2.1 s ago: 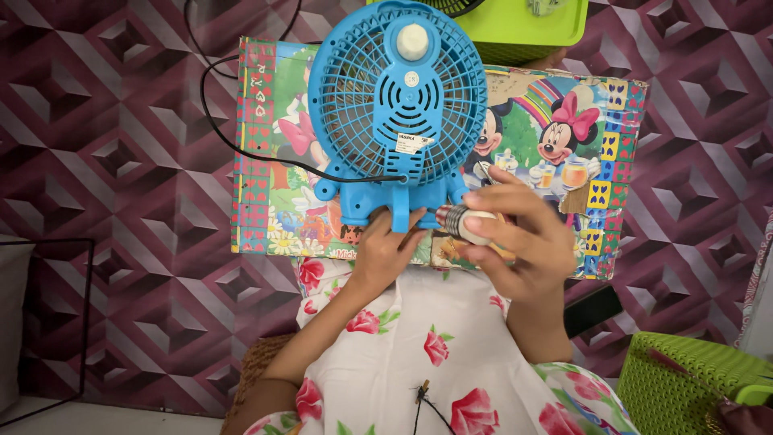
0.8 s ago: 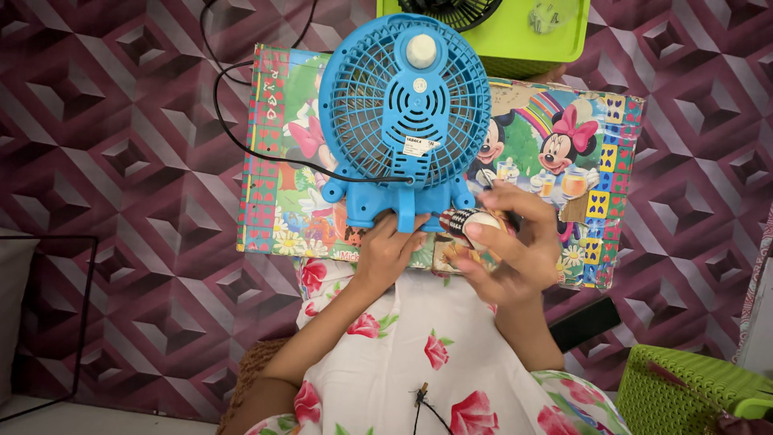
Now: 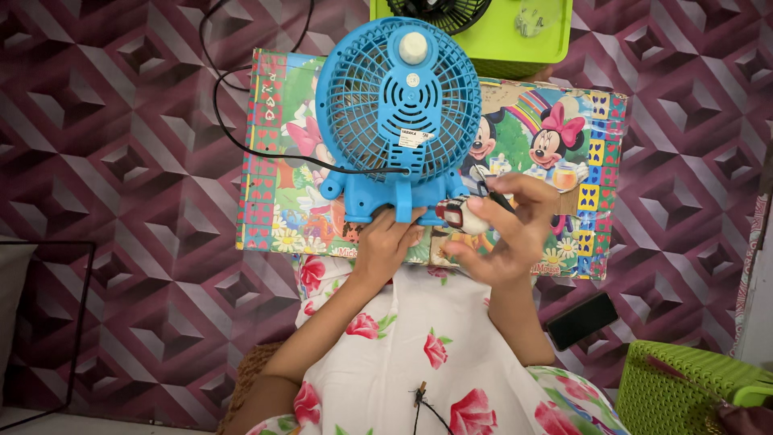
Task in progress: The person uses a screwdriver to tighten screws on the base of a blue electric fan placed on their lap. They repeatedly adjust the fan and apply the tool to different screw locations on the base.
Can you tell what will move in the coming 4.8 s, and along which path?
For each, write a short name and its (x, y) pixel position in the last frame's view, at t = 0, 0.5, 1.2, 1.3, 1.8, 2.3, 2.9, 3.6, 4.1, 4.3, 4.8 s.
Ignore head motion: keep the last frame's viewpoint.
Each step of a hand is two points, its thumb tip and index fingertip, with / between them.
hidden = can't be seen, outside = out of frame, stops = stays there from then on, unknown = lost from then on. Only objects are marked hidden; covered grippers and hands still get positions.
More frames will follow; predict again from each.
stars-and-stripes screwdriver: (458, 214) (456, 212) (459, 212) (460, 209) (459, 211) (454, 217) (455, 207) (560, 200) (596, 200) (609, 198) (624, 194)
left hand: (420, 229)/(422, 209) (420, 228)/(421, 209) (419, 228)/(420, 211) (420, 228)/(419, 211) (420, 228)/(425, 204) (414, 228)/(424, 208) (415, 228)/(425, 209) (416, 230)/(426, 213) (425, 231)/(439, 212) (456, 252)/(470, 215) (481, 274)/(503, 242)
right hand: (449, 237)/(477, 201) (454, 221)/(469, 196) (449, 226)/(472, 206) (446, 220)/(471, 203) (449, 221)/(470, 198) (462, 235)/(468, 211) (434, 216)/(468, 195) (565, 198)/(649, 182) (635, 196)/(702, 189) (648, 198)/(717, 200) (663, 201)/(731, 211)

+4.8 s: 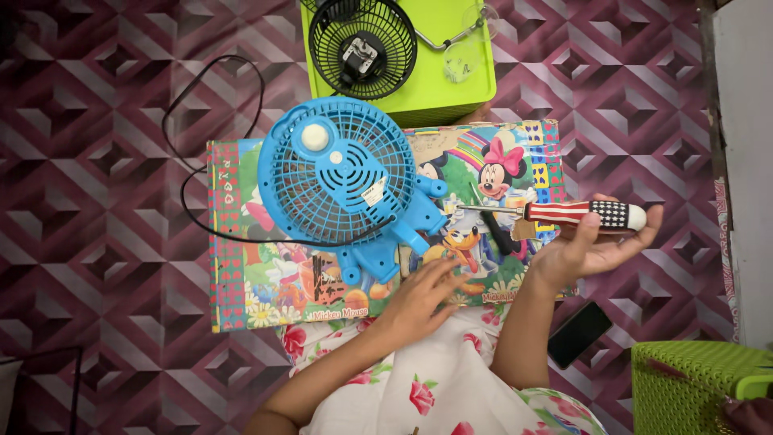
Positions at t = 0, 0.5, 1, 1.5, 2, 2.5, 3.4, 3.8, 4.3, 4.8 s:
blue electric fan: (344, 185) (340, 185) (349, 184) (349, 178) (346, 179) (344, 171) (329, 171) (317, 188) (341, 163) (376, 157)
stars-and-stripes screwdriver: (562, 213) (540, 199) (543, 203) (540, 209) (510, 214) (470, 229) (455, 237) (474, 234) (482, 236) (477, 223)
black-handled pliers: (492, 225) (506, 217) (514, 219) (495, 206) stops
left hand: (455, 310)/(467, 276) (440, 286)/(449, 266) (435, 287)/(440, 255) (428, 294)/(427, 262) (418, 282)/(408, 250) (402, 281)/(370, 254) (306, 269)/(270, 251) (253, 280)/(193, 256) (208, 158)/(205, 83) (270, 96)/(287, 23)
right hand: (593, 215)/(655, 213) (578, 197)/(596, 188) (572, 197)/(605, 183) (555, 200)/(610, 188) (519, 207)/(568, 191) (475, 224)/(522, 199) (471, 227)/(509, 198) (494, 221)/(535, 194) (510, 225)/(548, 193) (505, 217)/(547, 184)

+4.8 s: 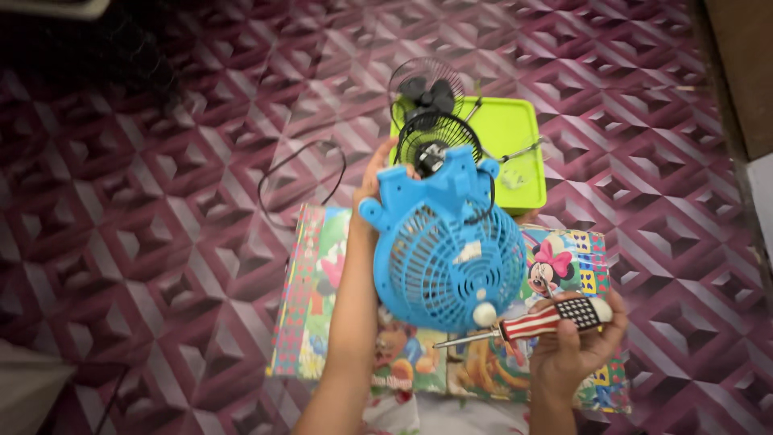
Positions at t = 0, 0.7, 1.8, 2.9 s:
stars-and-stripes screwdriver: (536, 324) (494, 286) (477, 260) (480, 233)
left hand: (372, 185)/(395, 140) (369, 180)/(396, 147) (381, 188)/(403, 137) (390, 186)/(400, 127)
right hand: (567, 322)/(609, 298) (490, 310)/(560, 303) (464, 285)/(522, 279) (482, 258)/(512, 223)

